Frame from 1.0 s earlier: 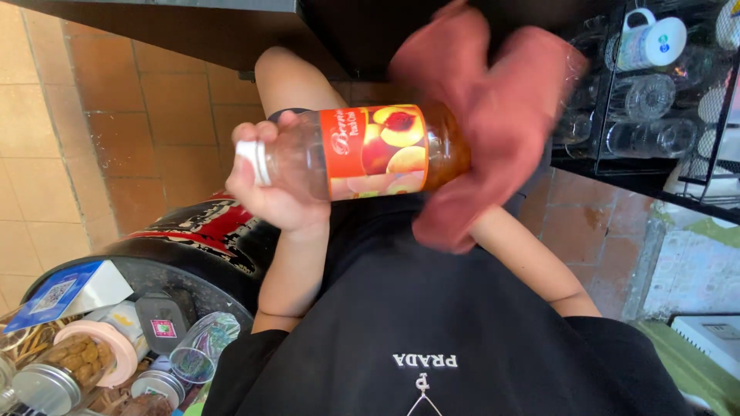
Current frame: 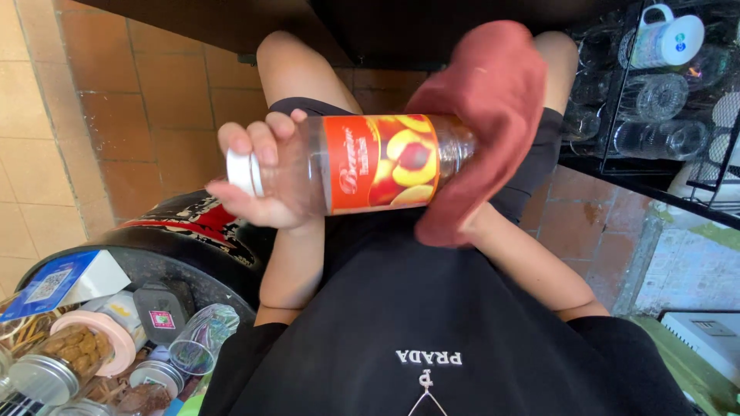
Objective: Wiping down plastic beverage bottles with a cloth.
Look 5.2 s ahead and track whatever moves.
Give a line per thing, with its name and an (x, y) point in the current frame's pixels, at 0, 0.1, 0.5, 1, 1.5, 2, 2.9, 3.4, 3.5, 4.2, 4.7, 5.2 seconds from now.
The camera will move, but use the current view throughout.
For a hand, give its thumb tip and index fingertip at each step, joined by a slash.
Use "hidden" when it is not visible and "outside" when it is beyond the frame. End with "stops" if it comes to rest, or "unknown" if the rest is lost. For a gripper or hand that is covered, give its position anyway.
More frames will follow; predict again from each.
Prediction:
peach syrup bottle with white cap: (361, 163) (370, 161) (362, 174) (353, 122) (419, 162) (439, 164) (426, 125) (435, 119) (438, 122) (420, 133) (397, 107) (411, 130)
rust-red cloth: (491, 116) (482, 123) (453, 150) (465, 101) (448, 82) (470, 78) (470, 122) (518, 64) (519, 62) (467, 95) (428, 99) (421, 111)
left hand: (214, 203)/(247, 160) (215, 178)/(261, 139) (292, 239)/(289, 103) (381, 182)/(368, 122) (410, 212)/(421, 131) (386, 211)/(425, 159) (383, 176)/(413, 124) (411, 172)/(406, 102) (411, 175)/(406, 103) (407, 178)/(403, 110) (399, 169)/(379, 101) (365, 173)/(400, 120)
right hand: (420, 206)/(422, 205) (412, 191)/(429, 170) (424, 151)/(435, 117) (455, 133)/(447, 103) (446, 142)/(458, 68) (487, 145)/(484, 58) (464, 91)/(450, 66) (526, 57)/(533, 22) (559, 61)/(543, 27) (490, 97)/(477, 52) (430, 117)/(433, 57) (429, 112)/(432, 61)

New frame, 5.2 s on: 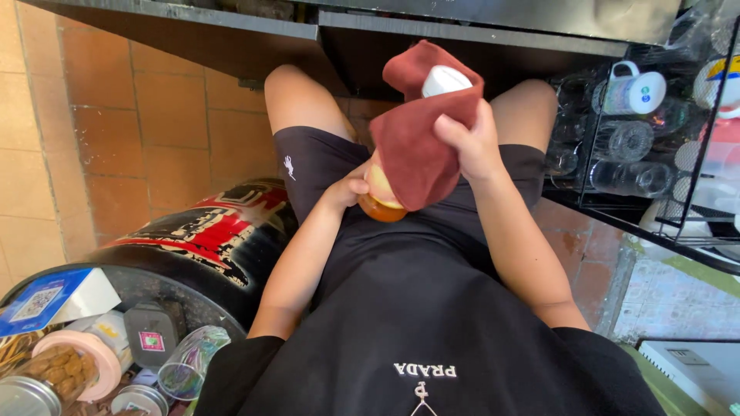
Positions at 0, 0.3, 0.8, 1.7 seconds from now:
peach syrup bottle with white cap: (410, 150) (398, 129) (419, 118) (424, 122)
rust-red cloth: (422, 133) (419, 109) (440, 103) (440, 110)
left hand: (366, 189)/(400, 140) (345, 141)/(381, 122) (368, 140)/(378, 113) (376, 160)/(369, 116)
right hand: (431, 135)/(433, 87) (405, 158)/(444, 86) (457, 95)/(471, 64) (454, 117)/(485, 87)

